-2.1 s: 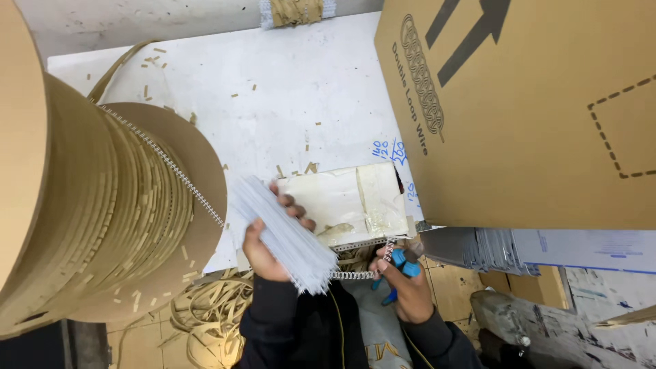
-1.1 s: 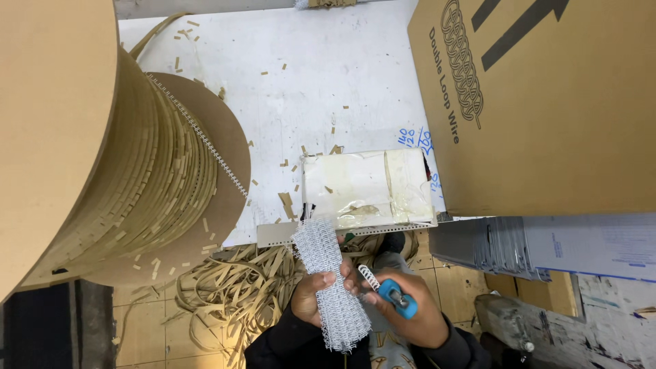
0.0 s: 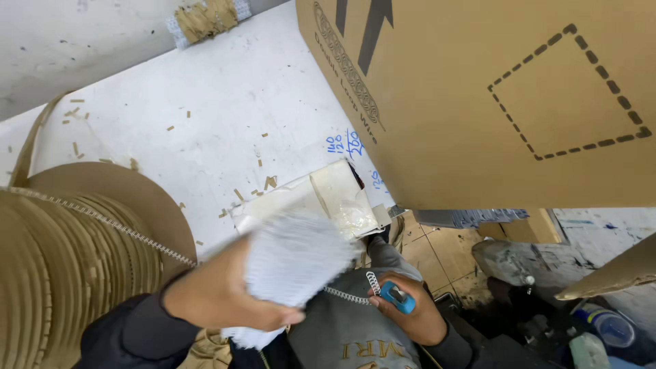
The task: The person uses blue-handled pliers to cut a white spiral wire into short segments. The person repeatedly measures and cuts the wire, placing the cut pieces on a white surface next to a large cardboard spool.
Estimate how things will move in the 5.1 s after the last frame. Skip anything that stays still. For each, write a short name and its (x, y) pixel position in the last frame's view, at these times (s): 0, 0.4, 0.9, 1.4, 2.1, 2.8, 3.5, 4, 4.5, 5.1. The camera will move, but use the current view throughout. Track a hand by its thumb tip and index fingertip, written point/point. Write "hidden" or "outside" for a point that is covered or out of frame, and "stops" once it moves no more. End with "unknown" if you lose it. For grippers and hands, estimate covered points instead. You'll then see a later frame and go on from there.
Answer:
bundle of white spiral wire segments: (287, 272) (185, 269) (216, 232) (270, 124) (273, 120) (265, 132) stops
blue-handled pliers: (397, 297) (386, 296) (364, 342) (393, 296) (391, 287) (388, 290) (382, 239) (383, 238) (383, 237) (334, 264)
long white spiral wire strand: (187, 260) (325, 290) (168, 262) (151, 238) (162, 239) (189, 264) (189, 249) (190, 250) stops
left hand: (292, 311)/(297, 217) (163, 279)/(174, 217) (220, 222)/(221, 187) (264, 138)/(264, 115) (294, 145)/(268, 95) (346, 266)/(347, 244) (313, 268)/(319, 281) (313, 267)/(315, 278) (313, 260)/(314, 278) (312, 255)/(319, 275)
right hand: (373, 298)/(369, 293) (362, 301)/(359, 301) (343, 351)/(333, 346) (369, 297)/(374, 302) (370, 292)/(366, 289) (369, 285)/(368, 287) (370, 226)/(371, 232) (368, 225)/(372, 229) (372, 225)/(373, 230) (332, 271)/(331, 262)

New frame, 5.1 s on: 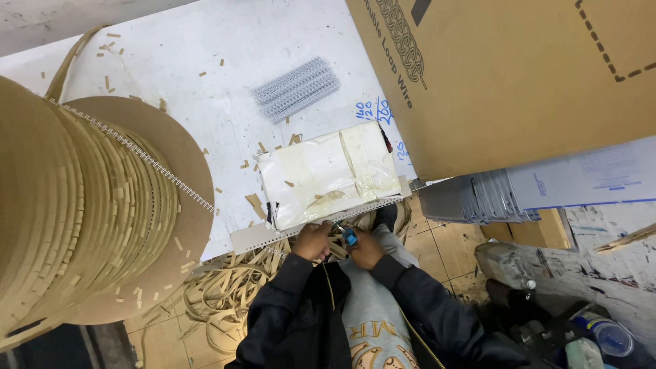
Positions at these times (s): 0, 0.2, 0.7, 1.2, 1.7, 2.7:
blue-handled pliers: (347, 236) (345, 232) (344, 233) (374, 227) (403, 213) (331, 265)
short white spiral wire segment: hidden hidden (365, 209) (360, 212) (366, 216) (327, 177)
left hand: (327, 222)/(333, 243) (327, 221)/(335, 243) (336, 217)/(340, 228) (336, 219)/(338, 221) (337, 228)/(343, 226) (309, 244)/(329, 250)
right hand: (345, 241)/(344, 234) (337, 236)/(341, 235) (334, 238)/(345, 246) (360, 224)/(362, 238) (393, 200)/(391, 207) (314, 279)/(322, 276)

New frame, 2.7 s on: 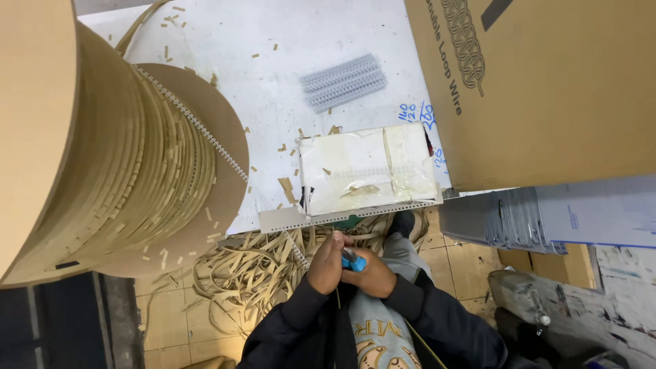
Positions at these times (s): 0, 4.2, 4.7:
blue-handled pliers: (353, 260) (347, 253) (393, 259)
long white spiral wire strand: (244, 177) (232, 266) (217, 251)
left hand: (336, 236)/(352, 246) outside (367, 261)/(369, 269)
right hand: (334, 271)/(342, 270) (341, 265)/(341, 269) (372, 265)/(368, 267)

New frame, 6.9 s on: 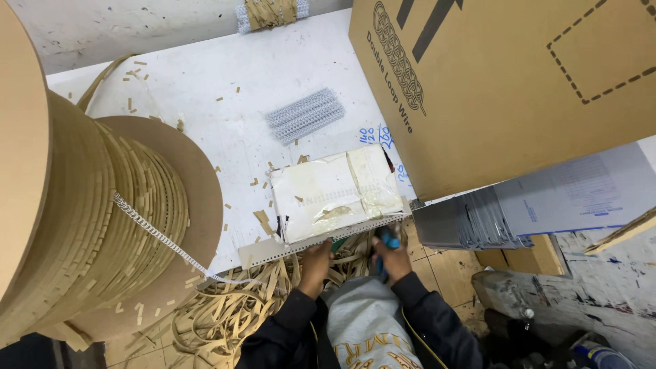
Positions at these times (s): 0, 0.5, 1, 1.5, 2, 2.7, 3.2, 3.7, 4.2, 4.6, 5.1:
blue-handled pliers: (386, 242) (347, 250) (379, 243) (403, 232) (399, 221) (363, 267) (403, 227) (404, 230) (374, 252) (344, 251) (366, 250)
short white spiral wire segment: hidden hidden (369, 231) (366, 232) (349, 214) (340, 199) stops
left hand: (327, 241)/(332, 255) (333, 240)/(340, 251) (343, 237)/(343, 241) (342, 239)/(343, 239) (311, 222)/(314, 214) (353, 240)/(371, 261) (335, 264)/(334, 264) (328, 244)/(330, 262) (325, 241)/(331, 259) (329, 244)/(338, 248) (340, 235)/(345, 239)
right hand: (374, 241)/(376, 243) (343, 253)/(346, 251) (364, 241)/(366, 251) (394, 218)/(393, 228) (386, 211)/(379, 211) (337, 280)/(342, 273) (388, 221)/(390, 227) (389, 221)/(394, 226) (360, 252)/(362, 251) (344, 259)/(347, 239) (355, 250)/(362, 258)

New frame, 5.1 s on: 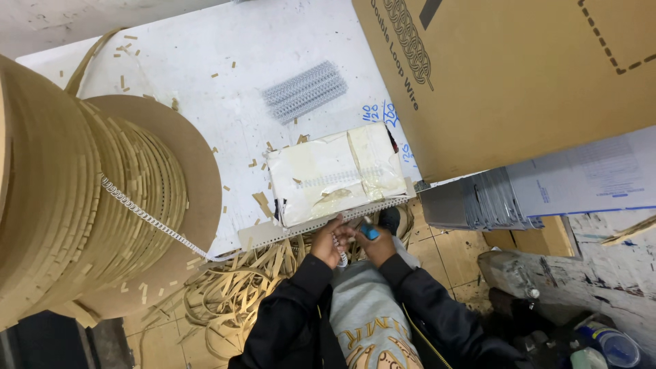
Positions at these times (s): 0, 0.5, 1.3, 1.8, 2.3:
blue-handled pliers: (368, 232) (414, 213) (399, 200) (399, 220) (412, 207)
short white spiral wire segment: (369, 211) (374, 217) (343, 186) (337, 183) (337, 183)
left hand: (341, 217)/(346, 221) (345, 233)/(348, 226) (303, 199)/(308, 188) (363, 241)/(358, 238) (329, 234)/(333, 246)
right hand: (357, 232)/(364, 240) (401, 202)/(399, 209) (381, 194)/(378, 190) (381, 217)/(382, 219) (398, 198)/(401, 202)

